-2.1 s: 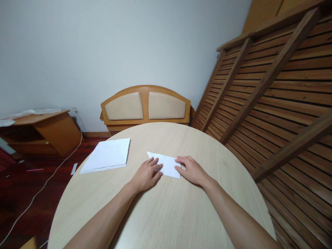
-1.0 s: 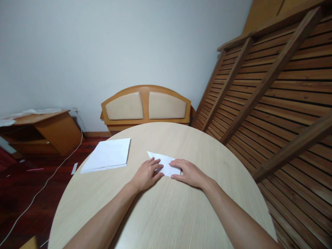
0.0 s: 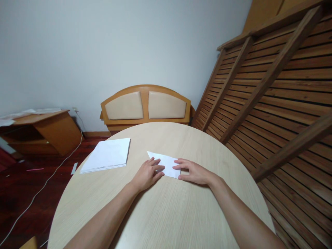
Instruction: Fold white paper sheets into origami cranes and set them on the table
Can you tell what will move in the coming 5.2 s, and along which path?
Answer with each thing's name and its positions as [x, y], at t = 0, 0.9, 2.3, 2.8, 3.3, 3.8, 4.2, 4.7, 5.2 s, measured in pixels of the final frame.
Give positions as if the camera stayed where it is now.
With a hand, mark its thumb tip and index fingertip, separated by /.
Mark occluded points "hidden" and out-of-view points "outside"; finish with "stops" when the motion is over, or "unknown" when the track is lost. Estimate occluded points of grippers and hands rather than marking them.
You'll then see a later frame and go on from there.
left hand: [163, 173]/[165, 167] [164, 173]/[168, 164] [163, 172]/[164, 160] [163, 172]/[161, 160] [160, 172]/[161, 159] [158, 170]/[164, 168] [165, 172]/[162, 165] [166, 178]/[163, 166] [162, 175]/[164, 168]
right hand: [178, 179]/[173, 168] [177, 163]/[173, 157] [169, 174]/[169, 159] [167, 181]/[165, 162] [169, 179]/[167, 162] [172, 171]/[167, 166] [169, 180]/[165, 169] [172, 172]/[166, 167] [175, 169]/[171, 163]

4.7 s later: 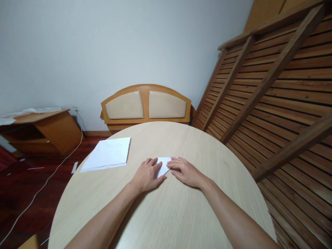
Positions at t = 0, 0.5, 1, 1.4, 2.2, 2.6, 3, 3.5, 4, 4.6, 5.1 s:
folded white paper sheet: [164, 165] [166, 165] [167, 163] [167, 164] [167, 164] [168, 166] [172, 169] [169, 171] [169, 171] [170, 173] [172, 173]
left hand: [165, 177]/[163, 166] [162, 175]/[164, 168] [161, 171]/[165, 167] [162, 171]/[165, 168] [156, 166]/[162, 162] [154, 165]/[163, 160] [159, 166]/[167, 162] [159, 168]/[168, 163] [159, 166]/[169, 160] [154, 168]/[167, 158] [158, 167]/[167, 159]
right hand: [172, 172]/[166, 167] [174, 169]/[171, 163] [176, 166]/[173, 166] [178, 165]/[175, 166] [175, 164]/[172, 165] [174, 164]/[171, 165] [178, 157]/[174, 157] [176, 159]/[172, 160] [177, 157]/[173, 156] [177, 159]/[173, 157] [176, 160]/[174, 158]

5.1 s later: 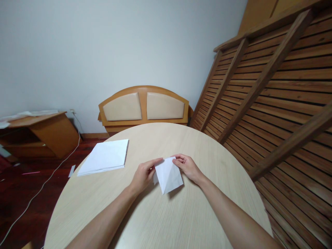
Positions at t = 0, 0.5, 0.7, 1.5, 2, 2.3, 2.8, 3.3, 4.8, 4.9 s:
folded white paper sheet: [168, 174] [165, 170] [163, 169] [160, 169] [161, 163] [163, 160] [161, 162] [161, 164] [168, 183] [168, 185]
left hand: [154, 169]/[163, 160] [153, 165]/[159, 159] [153, 163]/[157, 158] [153, 165]/[158, 162] [156, 166]/[159, 165] [150, 157]/[160, 160] [159, 164]/[149, 147] [157, 161]/[154, 153] [164, 169]/[162, 173] [164, 170]/[163, 174]
right hand: [172, 160]/[170, 159] [174, 158]/[171, 153] [171, 161]/[168, 155] [169, 178]/[166, 155] [169, 169]/[168, 162] [169, 167]/[170, 162] [168, 168]/[168, 163] [169, 166]/[168, 163] [166, 169]/[165, 171] [165, 169]/[164, 172]

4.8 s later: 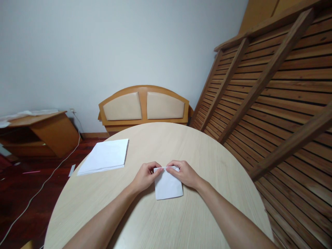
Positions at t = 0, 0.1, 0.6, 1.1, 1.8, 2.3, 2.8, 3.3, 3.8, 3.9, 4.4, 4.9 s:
folded white paper sheet: [168, 183] [168, 185] [169, 180] [166, 177] [162, 173] [171, 167] [167, 172] [166, 168] stops
left hand: [164, 169]/[163, 173] [165, 170]/[163, 174] [163, 168]/[161, 174] [160, 163]/[159, 168] [156, 159]/[156, 162] [157, 163]/[156, 160] [166, 182]/[167, 165] [165, 181]/[164, 165] [163, 175]/[165, 168] stops
right hand: [166, 169]/[165, 171] [165, 169]/[164, 172] [171, 161]/[170, 165] [169, 165]/[168, 164] [170, 164]/[167, 164] [178, 156]/[175, 158] [169, 169]/[165, 160] [170, 169]/[168, 159] [170, 170]/[169, 159] [167, 172]/[165, 160] [168, 177]/[170, 158] [174, 167]/[171, 158]

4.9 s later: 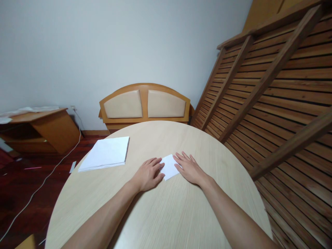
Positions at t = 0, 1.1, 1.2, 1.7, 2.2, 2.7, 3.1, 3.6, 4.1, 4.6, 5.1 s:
folded white paper sheet: [169, 167] [167, 165] [167, 165] [167, 166] [167, 166] [167, 167] [167, 167] [165, 163] [165, 159] stops
left hand: [163, 175]/[165, 165] [164, 176]/[167, 171] [164, 176]/[167, 171] [163, 177]/[166, 171] [163, 173]/[164, 173] [162, 169]/[162, 171] [160, 170]/[162, 164] [158, 171]/[165, 169] [157, 167]/[162, 161] stops
right hand: [175, 164]/[172, 156] [170, 177]/[166, 168] [171, 175]/[167, 169] [171, 174]/[169, 170] [171, 167]/[170, 169] [172, 168]/[169, 167] [173, 167]/[167, 164] [172, 167]/[164, 166] [164, 178]/[161, 163] [177, 166]/[177, 170] [165, 175]/[161, 163]

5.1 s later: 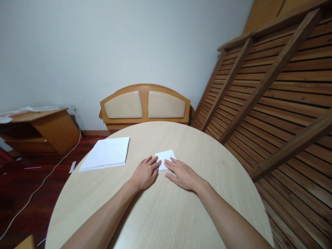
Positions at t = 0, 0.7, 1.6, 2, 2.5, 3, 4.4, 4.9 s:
folded white paper sheet: [165, 159] [167, 162] [167, 165] stops
left hand: [158, 169]/[162, 162] [162, 169]/[166, 165] [166, 173]/[165, 165] [165, 176]/[164, 165] [164, 178]/[167, 165] [164, 182]/[169, 169] [165, 180]/[174, 175] [163, 184]/[173, 185]
right hand: [166, 175]/[162, 163] [168, 178]/[165, 174] [181, 167]/[170, 162] [182, 167]/[169, 162] [181, 166]/[172, 161] [177, 168]/[175, 167] [172, 166]/[168, 164] [173, 165]/[170, 160]

